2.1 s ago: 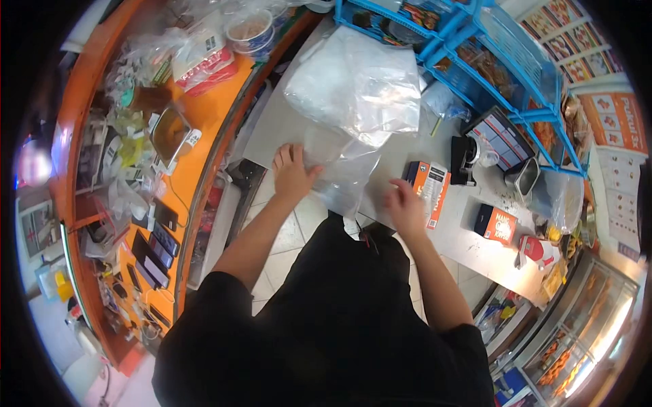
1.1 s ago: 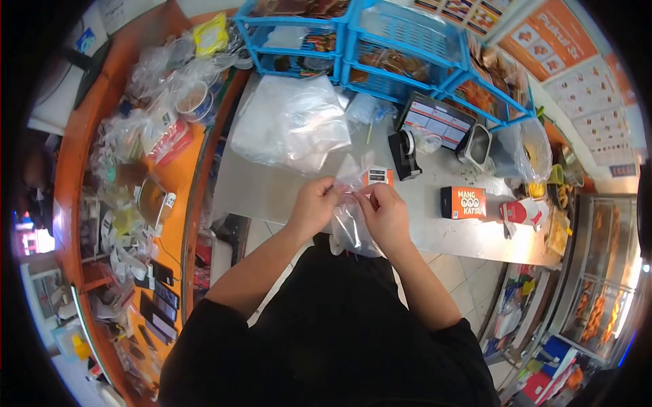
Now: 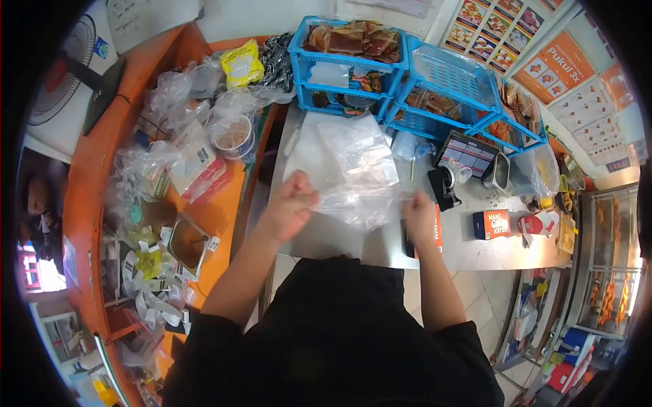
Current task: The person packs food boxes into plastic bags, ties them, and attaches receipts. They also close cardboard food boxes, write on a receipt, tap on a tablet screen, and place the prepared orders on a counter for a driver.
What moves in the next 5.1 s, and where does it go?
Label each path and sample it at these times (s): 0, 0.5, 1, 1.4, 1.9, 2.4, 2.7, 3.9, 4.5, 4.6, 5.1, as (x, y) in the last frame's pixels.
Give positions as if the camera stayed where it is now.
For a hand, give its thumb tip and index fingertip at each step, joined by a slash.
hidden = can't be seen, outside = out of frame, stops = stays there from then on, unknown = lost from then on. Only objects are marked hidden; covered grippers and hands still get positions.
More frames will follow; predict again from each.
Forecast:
clear plastic bag: (359, 203) (326, 219) (306, 139) (366, 229) (381, 242) (354, 240) (351, 239) (330, 201) (328, 204) (329, 204) (330, 216)
orange and blue Mang Katsu box: (492, 224) (492, 224) (492, 224) (492, 224) (485, 223) (436, 227) (355, 235) (323, 230) stops
small clear plastic packet: hidden hidden hidden hidden hidden hidden hidden (355, 87) (344, 97) (348, 87) (380, 103)
left hand: (317, 191)/(312, 182) (325, 195)/(325, 178) (253, 182)/(255, 185) (323, 260)/(311, 260) (343, 229)/(336, 233) (329, 219)/(333, 231) (325, 217)/(332, 227) (311, 201)/(317, 207) (311, 205)/(319, 206) (313, 204)/(322, 204) (310, 200)/(320, 211)
right hand: (401, 196)/(406, 202) (349, 204)/(349, 181) (415, 215)/(423, 215) (420, 284)/(421, 277) (498, 232)/(489, 206) (416, 262)/(422, 204) (359, 252)/(344, 222) (358, 63)/(353, 67) (353, 62)/(353, 59) (362, 64)/(359, 62) (397, 109)/(385, 95)

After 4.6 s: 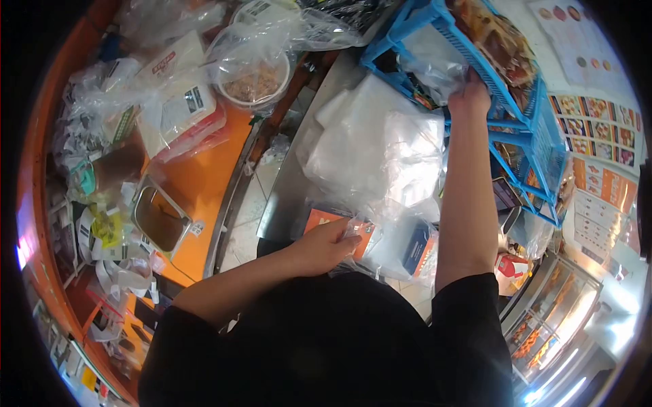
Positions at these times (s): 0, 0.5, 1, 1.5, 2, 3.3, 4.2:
clear plastic bag: (375, 239) (370, 252) (360, 248) (369, 264) (368, 278) (401, 387) (400, 374)
orange and blue Mang Katsu box: (339, 230) (339, 230) (339, 230) (339, 230) hidden (356, 297) (340, 295)
orange and blue box with receipt: (424, 250) (424, 250) (424, 250) (439, 260) (347, 261) (387, 330) (363, 345)
small clear plastic packet: (438, 73) (517, 209) hidden hidden hidden hidden hidden
left hand: (358, 236)/(361, 228) (355, 230)/(356, 235) (342, 243)/(337, 224) (320, 258)/(310, 258) (320, 239)/(321, 251) (385, 404)/(389, 396) outside/(378, 395)
right hand: (475, 64)/(471, 56) (526, 234)/(527, 207) (405, 329)/(393, 321) (438, 260)/(467, 241) (356, 294)/(374, 258) (397, 391)/(429, 364) (385, 374)/(399, 345)

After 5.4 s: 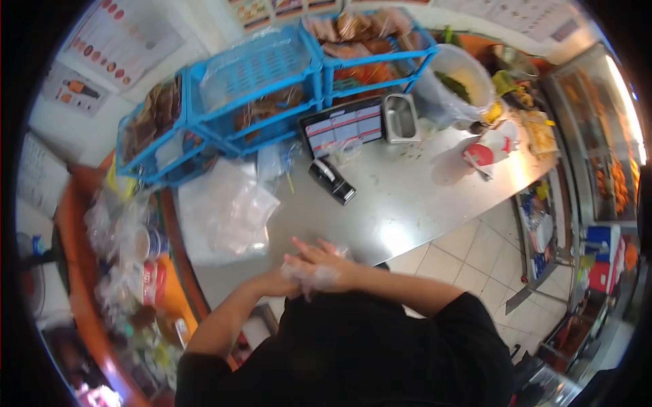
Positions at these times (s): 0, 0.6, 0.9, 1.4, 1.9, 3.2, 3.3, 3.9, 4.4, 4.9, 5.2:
clear plastic bag: (316, 270) (290, 275) (237, 278) (212, 289) (201, 293) (212, 282) (213, 282) (215, 283) (217, 290) (203, 304) (173, 311)
orange and blue Mang Katsu box: hidden (290, 274) (234, 279) (230, 295) (219, 282) hidden hidden hidden (227, 291) (225, 300) (192, 312)
orange and blue box with receipt: hidden (284, 271) (230, 274) (219, 295) (200, 286) (214, 281) (216, 282) (217, 283) (218, 289) (206, 303) (180, 312)
thin white zip tie: hidden hidden (279, 186) (214, 283) hidden (218, 279) (218, 279) (217, 280) (215, 278) hidden hidden
left hand: (306, 278)/(311, 268) (278, 287)/(276, 281) (229, 287)/(226, 282) (216, 279)/(218, 279) (215, 298)/(211, 292) (215, 282)/(213, 278) (215, 284)/(214, 280) (214, 282)/(214, 277) (211, 275)/(214, 274) (188, 291)/(189, 292) (182, 314)/(195, 308)
right hand: (307, 284)/(287, 258) (279, 185)/(280, 182) (288, 194)/(293, 196) (217, 282)/(217, 278) (217, 299)/(225, 289) (220, 281)/(223, 276) (220, 279)/(223, 274) (219, 282)/(222, 278) (226, 286)/(221, 280) (217, 290)/(215, 286) (162, 308)/(158, 306)

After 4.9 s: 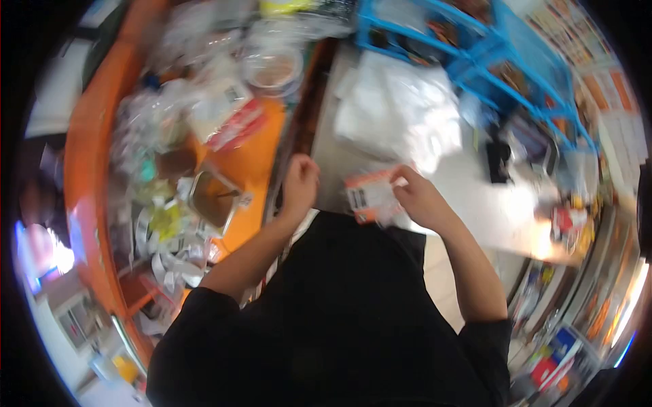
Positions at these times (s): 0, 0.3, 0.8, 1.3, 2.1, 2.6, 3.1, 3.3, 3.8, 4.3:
clear plastic bag: (375, 193) (295, 177) (248, 148) (233, 147) stops
orange and blue Mang Katsu box: (375, 200) (307, 192) (256, 140) (235, 152) hidden hidden hidden hidden hidden hidden
orange and blue box with receipt: (373, 193) (302, 184) (250, 146) (232, 145) stops
clear plastic bag: hidden hidden hidden hidden (422, 108) (412, 103) (329, 233) (378, 261) (382, 295) (399, 274)
small crumpled plastic bag: (515, 148) (515, 148) (515, 148) (515, 148) (515, 148) (515, 148) (515, 148) (521, 171) (531, 163) (531, 163)
left hand: (316, 162)/(315, 165) (282, 187)/(299, 188) (254, 173)/(272, 165) (268, 149)/(265, 147) (403, 110)/(401, 102) (392, 69)/(389, 68) (336, 243)/(334, 238) (383, 265)/(374, 266) (383, 273)/(379, 281) (395, 260)/(394, 267)
right hand: (398, 187)/(393, 180) (297, 165)/(290, 158) (271, 139)/(293, 136) (282, 118)/(286, 106) (430, 131)/(436, 123) (411, 128)/(438, 103) (526, 161)/(529, 152) (521, 173)/(521, 166) (505, 150)/(511, 135) (503, 152)/(511, 135)

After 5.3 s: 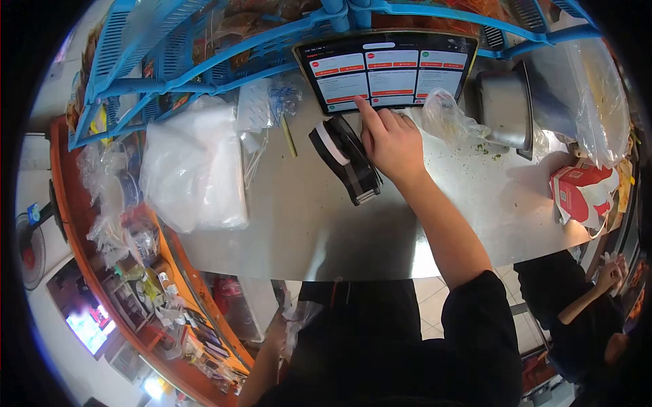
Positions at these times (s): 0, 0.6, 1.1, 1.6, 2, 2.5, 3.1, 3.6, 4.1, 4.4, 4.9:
clear plastic bag: (298, 321) (303, 316) (276, 301) (278, 309) (272, 332) (290, 298) (280, 269) (280, 286) (270, 267) (240, 261) (252, 312)
left hand: (294, 314)/(295, 308) (291, 313)/(284, 309) (271, 295)/(268, 286) (265, 332)/(267, 313) (244, 316)/(239, 300) (236, 275)/(237, 269) (240, 280)/(227, 272) (231, 287)/(221, 274) (248, 284)/(243, 279) (221, 274)/(219, 265) (214, 288)/(203, 280)
right hand: (368, 123)/(356, 95) (368, 121)/(358, 95) (368, 121)/(358, 95) (358, 198)/(356, 178) (280, 334)/(280, 312) (313, 283)/(325, 249) (355, 255)/(370, 228) (378, 243)/(364, 215) (333, 290)/(334, 290) (285, 283)/(273, 277) (290, 326)/(295, 310)

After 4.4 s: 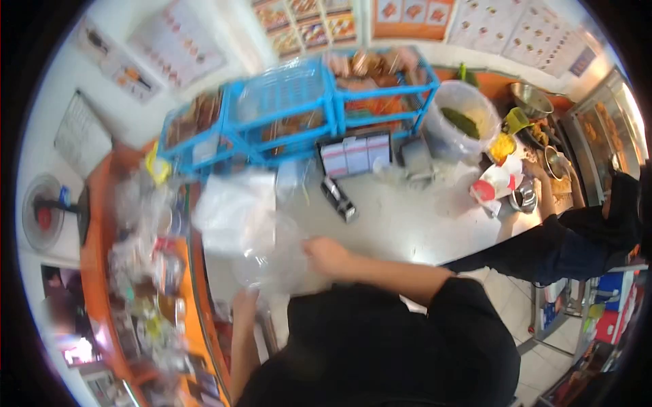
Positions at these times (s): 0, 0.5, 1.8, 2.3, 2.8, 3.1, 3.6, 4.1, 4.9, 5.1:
clear plastic bag: (273, 259) (287, 267) hidden hidden hidden (302, 259) stops
left hand: (247, 286)/(245, 283) (253, 271)/(243, 269) unknown
right hand: (308, 254)/(301, 250) (318, 247)/(321, 236) unknown

